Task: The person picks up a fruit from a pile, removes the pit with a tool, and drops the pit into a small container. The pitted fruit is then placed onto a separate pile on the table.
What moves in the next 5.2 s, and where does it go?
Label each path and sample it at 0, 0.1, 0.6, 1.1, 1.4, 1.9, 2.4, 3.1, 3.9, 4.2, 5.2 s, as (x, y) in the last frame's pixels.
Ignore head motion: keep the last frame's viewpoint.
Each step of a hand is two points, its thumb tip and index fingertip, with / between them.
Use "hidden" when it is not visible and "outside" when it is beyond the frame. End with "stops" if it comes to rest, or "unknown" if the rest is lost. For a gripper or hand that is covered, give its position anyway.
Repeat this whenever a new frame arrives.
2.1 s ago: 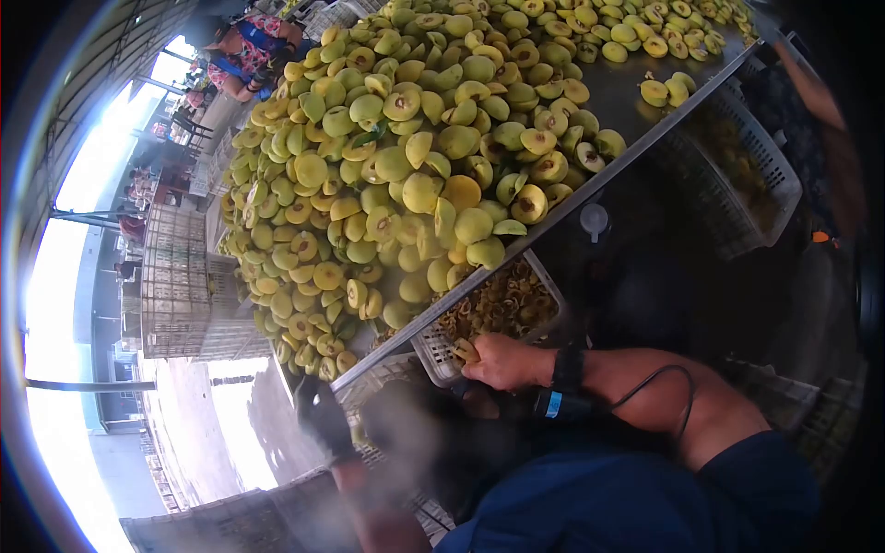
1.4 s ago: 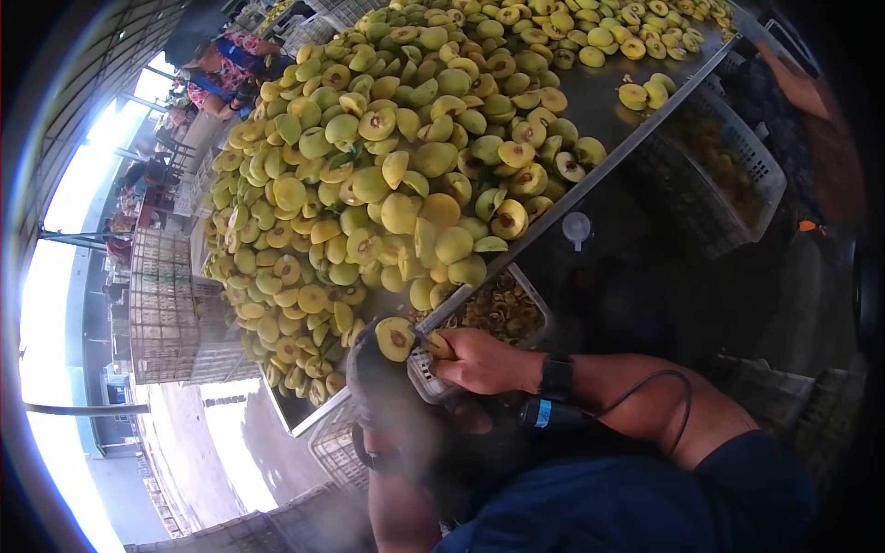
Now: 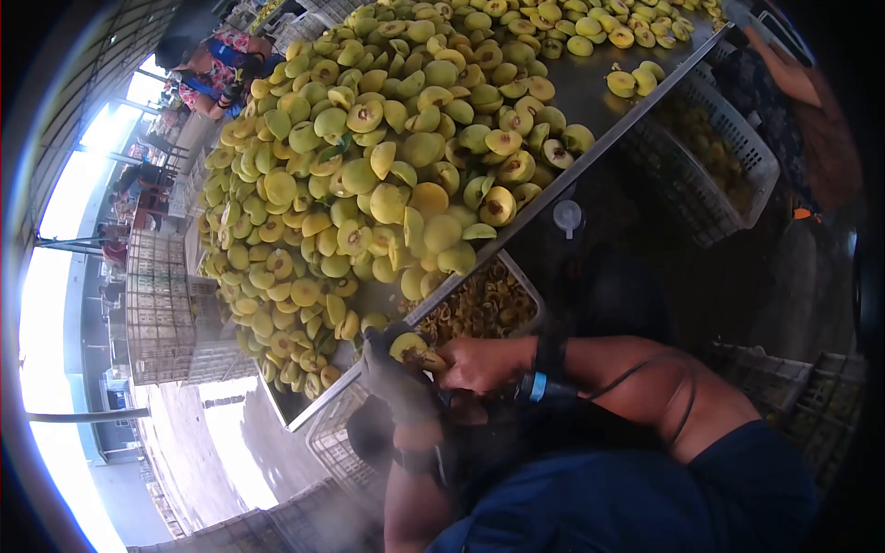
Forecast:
wooden-handled pitting tool: (430, 361) (429, 371) (439, 360) (428, 339) (414, 350) (428, 350) (430, 351) (428, 347) (425, 347) (428, 368) (427, 355)
yellow-green peach half: hidden hidden hidden (338, 311) (396, 334) (403, 346) (403, 347) (405, 340) (408, 336) (412, 347) hidden
left hand: (371, 333)/(400, 327) (382, 329)/(410, 326) (293, 409)/(291, 406) (336, 315)/(327, 296) (386, 326)/(387, 308) (364, 336)/(398, 321) (378, 337)/(393, 325) (406, 335)/(403, 313) (401, 330)/(403, 316) (413, 337)/(413, 326) (364, 327)/(354, 313)
right hand: (437, 388)/(441, 390) (438, 402)/(453, 406) (445, 384)/(454, 388) (432, 362)/(432, 357) (423, 369)/(417, 358) (434, 368)/(436, 354) (435, 373)/(434, 361) (430, 365)/(427, 361) (426, 373)/(430, 370) (435, 399)/(457, 399) (428, 374)/(437, 369)

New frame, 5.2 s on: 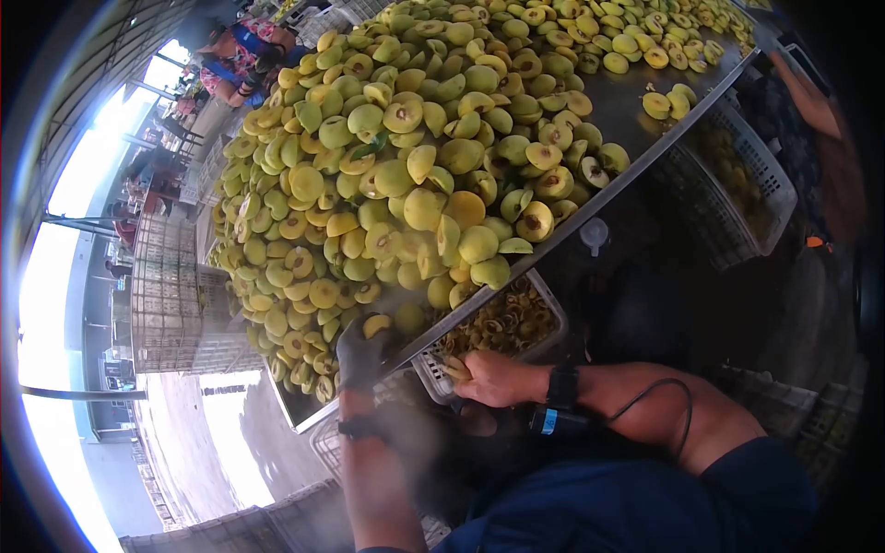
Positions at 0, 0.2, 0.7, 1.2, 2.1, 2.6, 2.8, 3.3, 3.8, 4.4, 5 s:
wooden-handled pitting tool: (454, 368) (443, 334) (467, 348) (456, 349) (455, 369) (462, 402) (473, 382) (465, 374) (459, 353) (465, 357) (463, 362)
yellow-green peach half: (376, 326) (379, 335) (424, 346) (428, 347) (434, 371) (410, 383) (351, 426) hidden hidden hidden hidden
yellow-green peach half: (409, 318) (409, 318) (409, 318) (409, 318) (409, 318) (409, 318) (409, 318) (419, 334) (431, 351) (439, 349) (443, 352)
left hand: (386, 333)/(376, 318) (386, 341)/(379, 320) (427, 356)/(412, 332) (432, 356)/(413, 332) (430, 362)/(426, 346) (391, 371)/(402, 358) (332, 411)/(334, 404) (412, 306)/(401, 291) (437, 347)/(427, 323) (441, 346)/(430, 327) (437, 344)/(436, 324)
right hand: (455, 388)/(462, 382) (438, 354)/(441, 343) (465, 370)/(463, 353) (467, 371)/(472, 360) (462, 399)/(455, 385) (477, 428)/(477, 429) (481, 406)/(478, 403) (471, 394)/(471, 383) (465, 380)/(456, 365) (467, 382)/(458, 369) (458, 383)/(450, 381)

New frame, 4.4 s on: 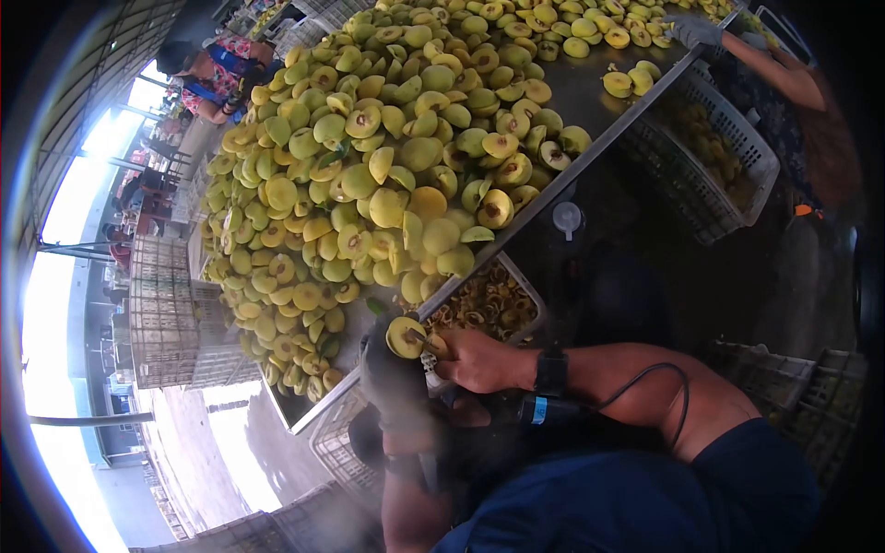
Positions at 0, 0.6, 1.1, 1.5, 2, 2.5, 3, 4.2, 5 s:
wooden-handled pitting tool: (433, 344) (432, 349) (425, 356) (427, 347) (426, 357) (432, 363) (428, 385) (435, 350) (433, 341)
yellow-green peach half: (405, 337) (408, 340) (400, 351) (409, 345) (408, 347) (413, 349) (416, 370) hidden hidden
left hand: (408, 336)/(396, 317) (403, 333)/(401, 314) (409, 334)/(392, 319) (408, 331)/(391, 316) (372, 335)/(375, 321) (401, 331)/(381, 313) (389, 346)/(393, 333) (398, 270)/(375, 262) (350, 335)/(346, 329)
right hand: (435, 369)/(428, 356) (428, 370)/(421, 369) (429, 384)/(428, 386) (438, 367)/(437, 366) (435, 382)/(428, 375) (440, 389)/(450, 399) (435, 416)/(456, 416) (438, 368)/(438, 359) (436, 361)/(436, 353)

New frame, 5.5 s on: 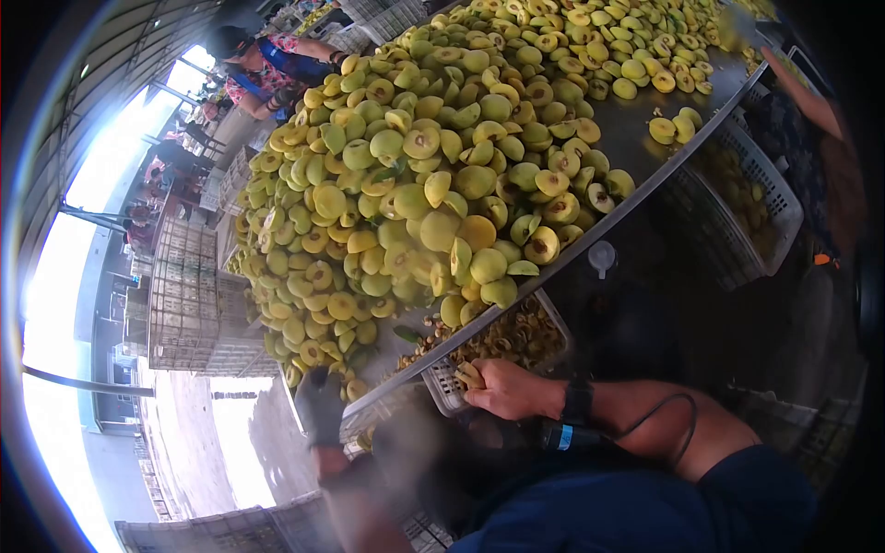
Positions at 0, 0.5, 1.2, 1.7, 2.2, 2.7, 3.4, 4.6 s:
wooden-handled pitting tool: (467, 376) (461, 363) (464, 372) (466, 409) (472, 376) (465, 339) (470, 348) (475, 347)
yellow-green peach half: hidden (393, 317) (446, 354) (423, 381) hidden hidden hidden hidden
yellow-green peach half: hidden hidden hidden hidden hidden (429, 308) (436, 337) (430, 344)
left hand: (334, 377)/(330, 369) (396, 318)/(393, 308) (442, 362)/(434, 339) (401, 373)/(417, 363) (369, 318)/(345, 293) (424, 316)/(419, 301) (439, 348)/(427, 339) (450, 347)/(428, 334)
right hand: (467, 394)/(467, 385) (464, 383)/(465, 370) (466, 394)/(455, 386) (469, 431)/(488, 437) (470, 398)/(470, 398) (461, 360)/(454, 348) (471, 369)/(467, 353) (473, 370)/(470, 354)

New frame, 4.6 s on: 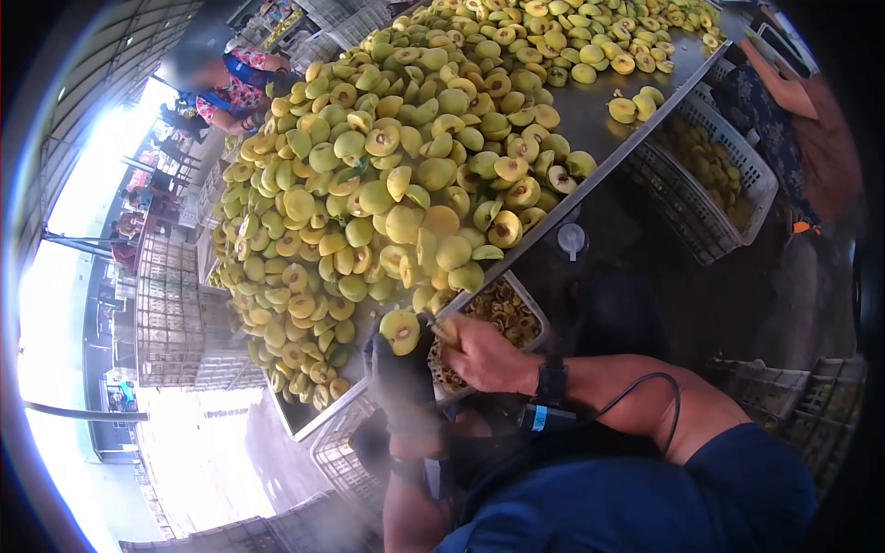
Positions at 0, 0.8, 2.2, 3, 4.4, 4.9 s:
wooden-handled pitting tool: (444, 332) (434, 353) (433, 370) (446, 364) (432, 336) (433, 368)
yellow-green peach half: (400, 332) (418, 348) (418, 358) hidden hidden hidden
yellow-green peach half: hidden hidden hidden hidden (411, 330) (411, 354)
left hand: (419, 334)/(397, 323) (395, 327)/(406, 334) (390, 351)/(405, 342) (333, 323)/(320, 310) (409, 340)/(403, 337) (405, 352)/(397, 333)
right hand: (443, 354)/(439, 339) (444, 365)/(446, 350) (438, 399)/(429, 396) (446, 388)/(447, 393) (444, 346)/(451, 337) (440, 396)/(449, 396)

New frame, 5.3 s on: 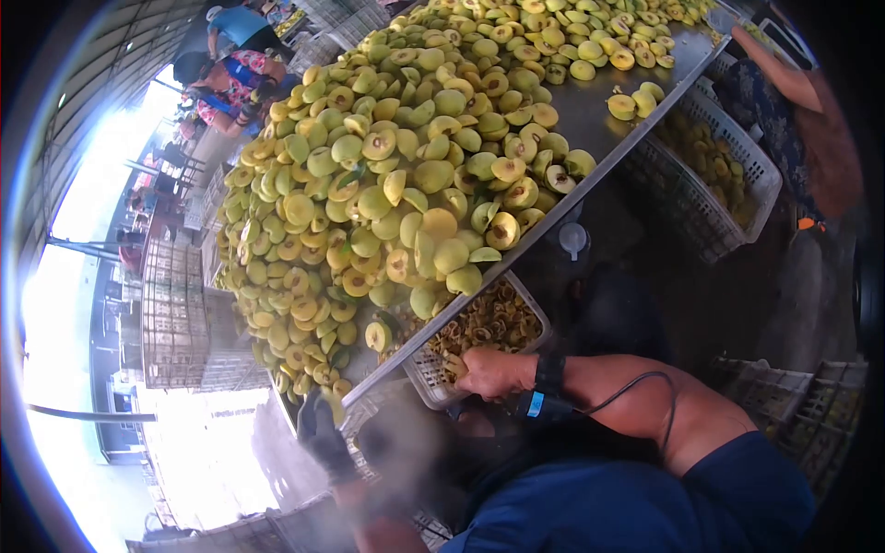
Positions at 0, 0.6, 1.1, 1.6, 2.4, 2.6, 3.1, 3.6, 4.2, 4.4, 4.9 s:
wooden-handled pitting tool: (454, 365) (440, 343) (438, 332) (434, 348) (426, 353) (428, 355) (439, 380) (439, 379) (428, 340) (432, 342) (428, 363)
yellow-green peach half: hidden (400, 264) (411, 321) (411, 334) (404, 340) (409, 348) (395, 361) hidden hidden hidden hidden
yellow-green peach half: hidden hidden hidden hidden hidden hidden hidden hidden (396, 319) (406, 330) (408, 344)
left hand: (320, 404)/(313, 390) (413, 272)/(398, 256) (409, 324)/(400, 313) (411, 343)/(403, 314) (414, 350)/(402, 326) (398, 336)/(404, 329) (376, 348)/(370, 343) (352, 295)/(330, 275) (384, 327)/(384, 308) (401, 342)/(391, 326) (406, 358)/(392, 340)
right hand: (457, 391)/(465, 397) (443, 363)/(442, 352) (439, 358)/(433, 347) (441, 374)/(430, 369) (429, 379)/(423, 372) (441, 364)/(445, 360) (451, 405)/(457, 412) (447, 400)/(449, 393) (433, 361)/(430, 352) (432, 364)/(437, 349) (430, 384)/(420, 375)

